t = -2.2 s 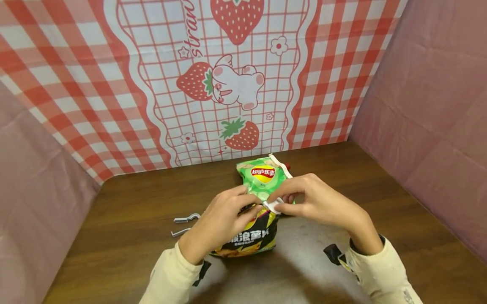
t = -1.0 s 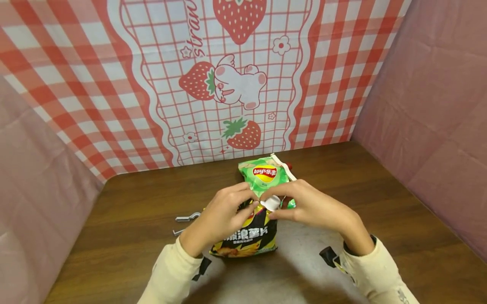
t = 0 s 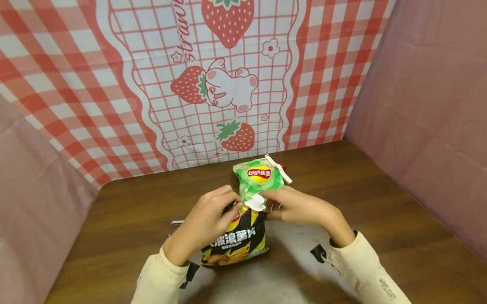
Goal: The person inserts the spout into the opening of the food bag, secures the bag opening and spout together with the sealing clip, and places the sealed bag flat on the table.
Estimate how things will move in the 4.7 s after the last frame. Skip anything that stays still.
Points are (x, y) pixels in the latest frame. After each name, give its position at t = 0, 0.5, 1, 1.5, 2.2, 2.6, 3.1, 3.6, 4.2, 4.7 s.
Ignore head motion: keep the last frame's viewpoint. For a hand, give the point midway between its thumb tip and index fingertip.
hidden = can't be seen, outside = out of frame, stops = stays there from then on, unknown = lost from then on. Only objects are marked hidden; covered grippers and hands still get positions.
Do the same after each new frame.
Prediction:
black and yellow chip bag: (234, 236) (183, 255) (150, 260) (160, 257) (214, 229) (221, 232) (221, 232) (221, 232) (219, 231) (217, 230)
white plastic spout: (256, 203) (202, 214) (169, 216) (178, 214) (233, 193) (240, 196) (240, 197) (240, 197) (239, 196) (239, 191)
grey sealing clip: (178, 223) (187, 222) (192, 222) (202, 221) (249, 179) (267, 212) (266, 226) (266, 186) (251, 179) (238, 197)
left hand: (249, 206) (195, 219) (159, 223) (170, 220) (226, 198) (234, 200) (234, 201) (234, 201) (232, 200) (230, 198)
right hand: (266, 212) (233, 220) (204, 221) (221, 215) (266, 177) (275, 202) (276, 220) (280, 192) (268, 191) (259, 206)

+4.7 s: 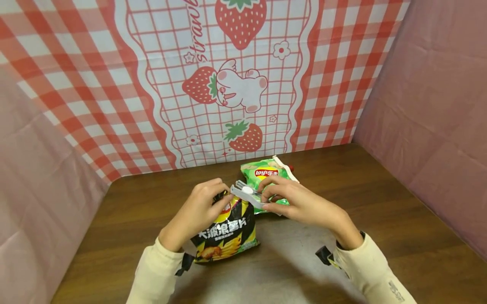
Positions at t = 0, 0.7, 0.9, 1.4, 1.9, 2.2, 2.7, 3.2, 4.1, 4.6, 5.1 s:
black and yellow chip bag: (225, 229) (225, 227) (225, 227) (226, 227) (227, 225) (226, 226) (226, 227) (230, 233) (229, 234) (227, 236) (225, 240)
grey sealing clip: (249, 197) (242, 201) (242, 203) (242, 200) (244, 198) (242, 199) (242, 199) (244, 201) (242, 200) (251, 208) (249, 210)
left hand: (239, 198) (239, 194) (239, 195) (236, 195) (229, 191) (228, 193) (233, 190) (237, 203) (241, 194) (242, 197) (237, 199)
right hand: (267, 207) (257, 207) (258, 206) (250, 194) (251, 196) (250, 197) (249, 200) (250, 200) (246, 202) (252, 197) (252, 199)

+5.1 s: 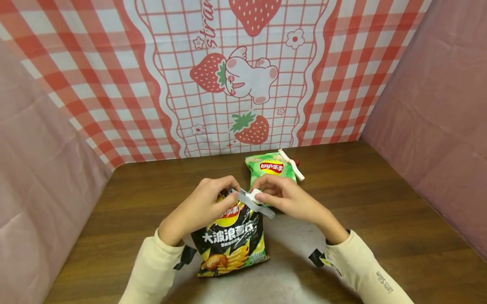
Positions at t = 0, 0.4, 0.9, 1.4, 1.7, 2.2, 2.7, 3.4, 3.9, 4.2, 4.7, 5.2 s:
black and yellow chip bag: (231, 235) (229, 235) (230, 234) (229, 236) (229, 238) (231, 242) (231, 250) (245, 231) (235, 219) (234, 218) (210, 220) (204, 195)
white plastic spout: (255, 195) (256, 198) (257, 197) (256, 197) (256, 197) (258, 200) (257, 206) (266, 190) (263, 188) (261, 189) (232, 182) (225, 162)
grey sealing clip: (256, 205) (251, 206) (251, 202) (249, 202) (249, 202) (250, 204) (250, 212) (258, 195) (255, 191) (253, 191) (228, 187) (223, 167)
left hand: (244, 194) (245, 194) (240, 189) (233, 198) (240, 197) (242, 202) (241, 210) (242, 200) (237, 191) (220, 191) (203, 218) (195, 189)
right hand: (259, 194) (258, 203) (253, 200) (253, 201) (253, 201) (255, 206) (254, 212) (263, 196) (262, 203) (262, 203) (244, 205) (232, 205)

